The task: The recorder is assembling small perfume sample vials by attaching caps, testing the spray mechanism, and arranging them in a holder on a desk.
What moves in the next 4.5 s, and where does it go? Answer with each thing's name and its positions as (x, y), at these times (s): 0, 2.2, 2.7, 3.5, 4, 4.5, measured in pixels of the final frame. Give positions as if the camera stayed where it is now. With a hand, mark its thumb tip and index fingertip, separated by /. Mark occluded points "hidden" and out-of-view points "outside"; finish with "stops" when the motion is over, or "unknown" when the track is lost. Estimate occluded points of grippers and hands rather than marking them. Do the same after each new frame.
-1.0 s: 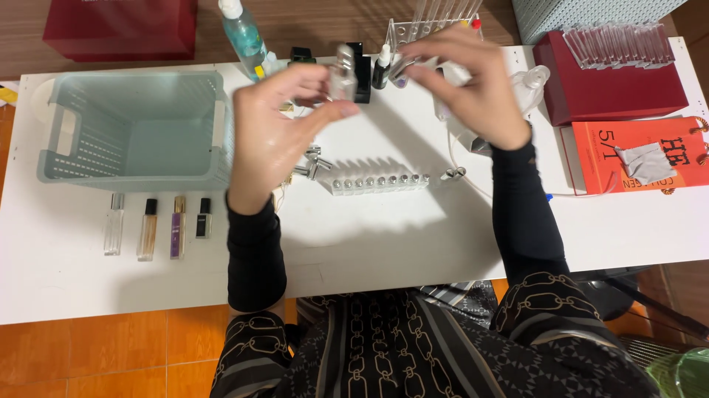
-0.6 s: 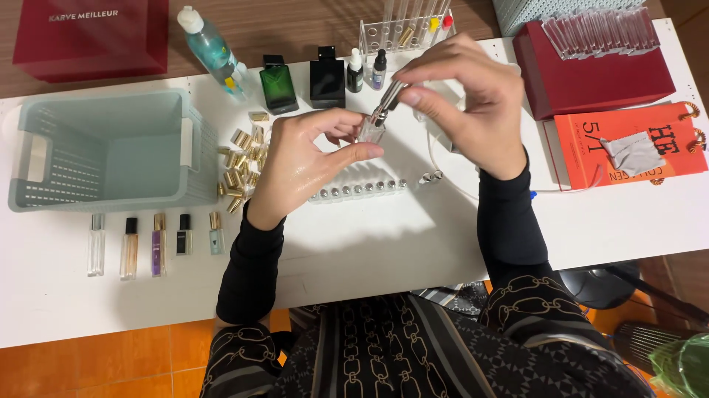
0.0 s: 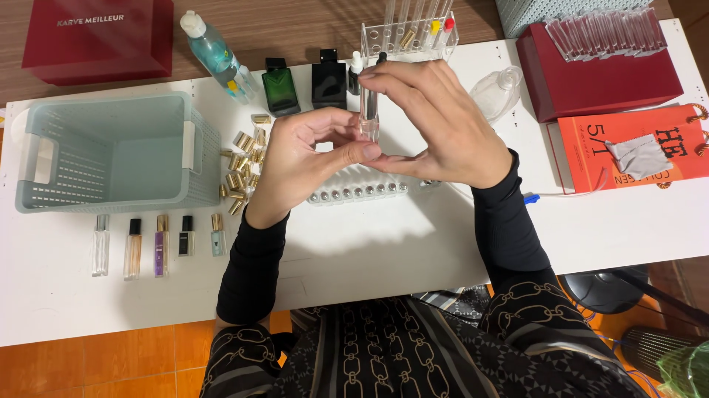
clear glass vial: (369, 128) (417, 172) (412, 183) stops
silver vial cap: (369, 102) (422, 166) (415, 178) stops
clear glass vial: (402, 188) (402, 188) (402, 188) (418, 166) (328, 111) hidden
right hand: (371, 157)/(370, 80) (423, 183)/(420, 167) (414, 189)/(411, 166) (435, 161)/(433, 147) (363, 121)/(362, 99) (325, 163)/(334, 152)

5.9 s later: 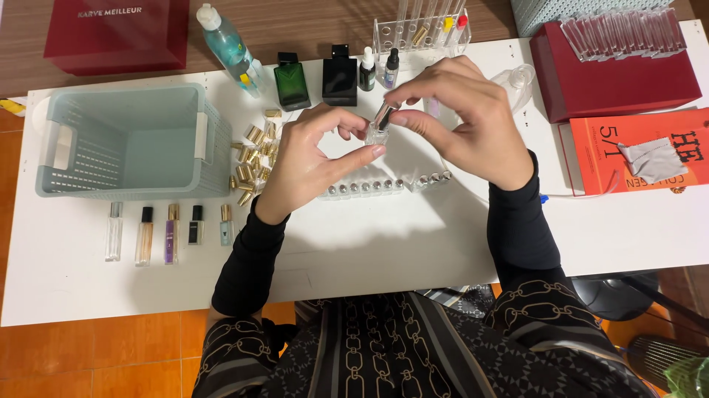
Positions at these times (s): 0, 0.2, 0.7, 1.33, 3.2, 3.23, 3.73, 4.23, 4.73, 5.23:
clear glass vial: (377, 134) (377, 135) (372, 134) (395, 135) (420, 175) stops
silver vial cap: (384, 115) (377, 112) (372, 108) (410, 128) (422, 170) stops
clear glass vial: (399, 186) (399, 186) (399, 186) (399, 186) (399, 186) (399, 186) (399, 186) (399, 186) (417, 169) (343, 115)
left hand: (378, 154)/(364, 135) (378, 154)/(366, 134) (374, 150)/(365, 131) (398, 160)/(384, 119) unknown
right hand: (395, 119)/(395, 96) (385, 161)/(380, 94) (376, 156)/(373, 91) (412, 141)/(415, 120) (432, 189)/(429, 154) (434, 188)/(432, 152) (440, 183)/(436, 144) (414, 184)/(416, 164) (427, 174)/(429, 156) (399, 107)/(384, 87)

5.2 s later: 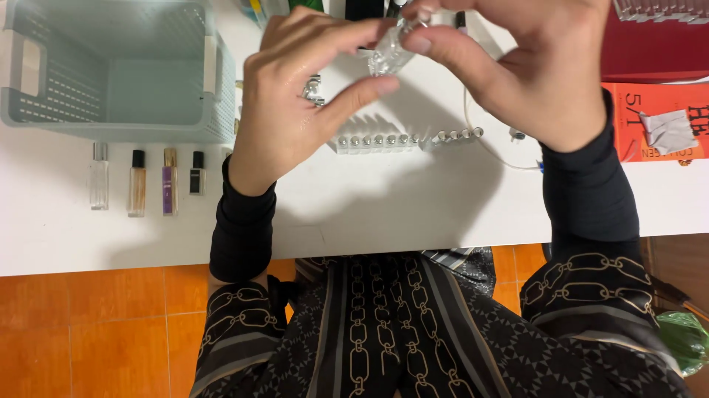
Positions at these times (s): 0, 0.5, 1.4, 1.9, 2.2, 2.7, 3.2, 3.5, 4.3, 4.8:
clear glass vial: (390, 53) (353, 32) outside (385, 67) (400, 87) (394, 92) (416, 72) (444, 85) (420, 130) (422, 133)
silver vial cap: hidden hidden (344, 106) (451, 1) (432, 42) (410, 44) (438, 47) (473, 78) (433, 122) (427, 127)
left hand: (392, 99)/(385, 38) (276, 37)/(257, 24) (291, 26)/(264, 2) (383, 86)/(374, 56) (394, 112)/(383, 77) (377, 102)/(370, 75) (387, 101)/(380, 68) (386, 103)/(369, 37) (313, 84)/(299, 46) (265, 143)/(253, 122)
right hand: (446, 54)/(431, 25) (337, 76)/(334, 75) (345, 114)/(350, 102) (458, 11)/outside (432, 42)/(440, 32) (377, 124)/(395, 21) (399, 93)/(412, 30) (450, 104)/(446, 83) (425, 141)/(423, 124) (417, 148)/(417, 131)

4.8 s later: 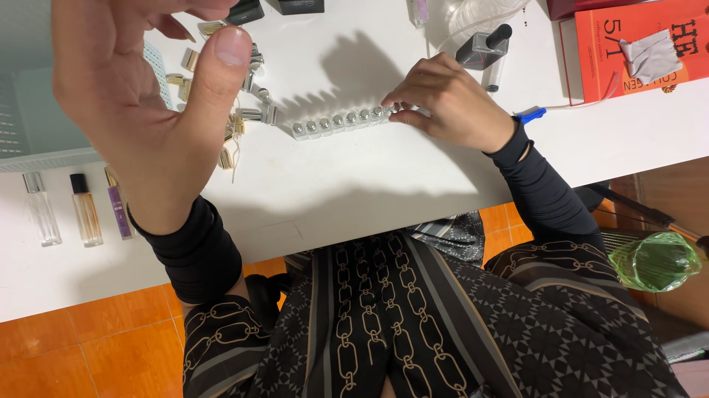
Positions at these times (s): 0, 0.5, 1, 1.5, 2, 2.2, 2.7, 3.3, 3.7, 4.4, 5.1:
clear glass vial: (393, 113) (393, 127) (393, 127) (393, 127) (393, 127) (393, 127) (393, 127) (393, 127) (393, 127) (393, 127) hidden
silver vial cap: (398, 106) (396, 121) (396, 121) (396, 121) (396, 121) (396, 121) (396, 121) (396, 121) (396, 121) (396, 121) hidden
clear glass vial: (377, 115) (377, 115) (392, 120) (382, 77) (127, 31) (109, 7) (250, 5) (370, 73) (363, 65) (368, 63) (389, 121)
silver vial cap: hidden hidden hidden hidden hidden hidden outside (380, 30) (355, 12) (373, 24) (399, 109)
left hand: (226, 146)/(206, 127) (250, 74)/(206, 20) (264, 62)/(218, 9) (382, 106)/(365, 57) (172, 35)/(133, 46) (171, 32)/(130, 4) (276, 33)/(246, 0) (364, 97)/(354, 69) (359, 93)/(354, 71) (361, 89)/(340, 63) (10, 112)/(24, 68)
right hand: (393, 124)/(390, 105) (389, 135)/(383, 104) (392, 125)/(397, 110) (427, 61)/(424, 38) (287, 111)/(275, 90) (285, 122)/(275, 104) outside (392, 25)/outside (359, 99)/outside (393, 57)/(387, 11) (395, 123)/(390, 106)

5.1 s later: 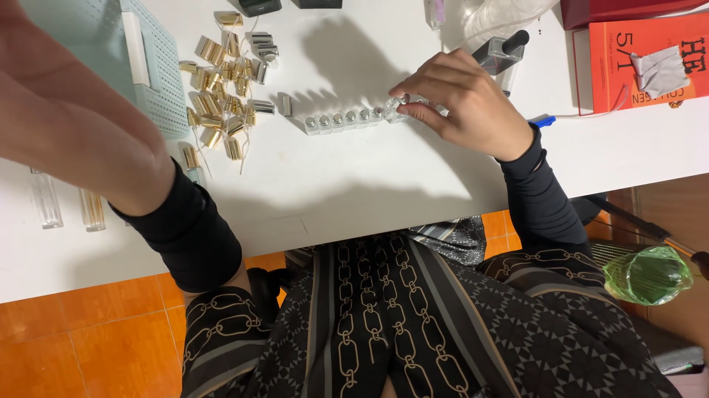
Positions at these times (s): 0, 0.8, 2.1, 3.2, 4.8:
silver vial cap: (407, 99) (399, 108) (391, 112) stops
left hand: outside/(9, 24) (29, 61)/(19, 16) (40, 13)/(67, 2) (41, 1)/(94, 14) (176, 1)/outside
right hand: (401, 114)/(397, 95) (395, 125)/(389, 107) (391, 126)/(373, 90) (390, 129)/(373, 90) (300, 111)/(293, 112)

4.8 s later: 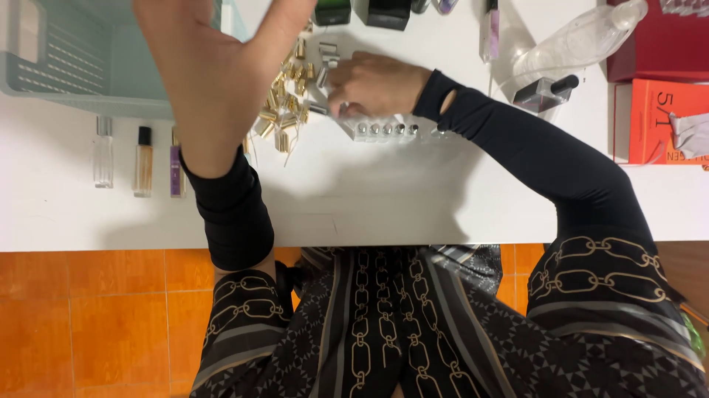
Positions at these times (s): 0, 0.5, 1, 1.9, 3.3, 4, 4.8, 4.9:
clear glass vial: hidden hidden outside (404, 61) (434, 93) (418, 128) stops
silver vial cap: hidden hidden outside (439, 23) (467, 82) (430, 119) (422, 127) (421, 127)
right hand: (346, 116)/(339, 115) (340, 116)/(329, 107) outside (444, 25)/(456, 3) (470, 93)/(475, 67) (427, 131)/(426, 116) (418, 141)/(418, 126) (418, 143)/(418, 125)

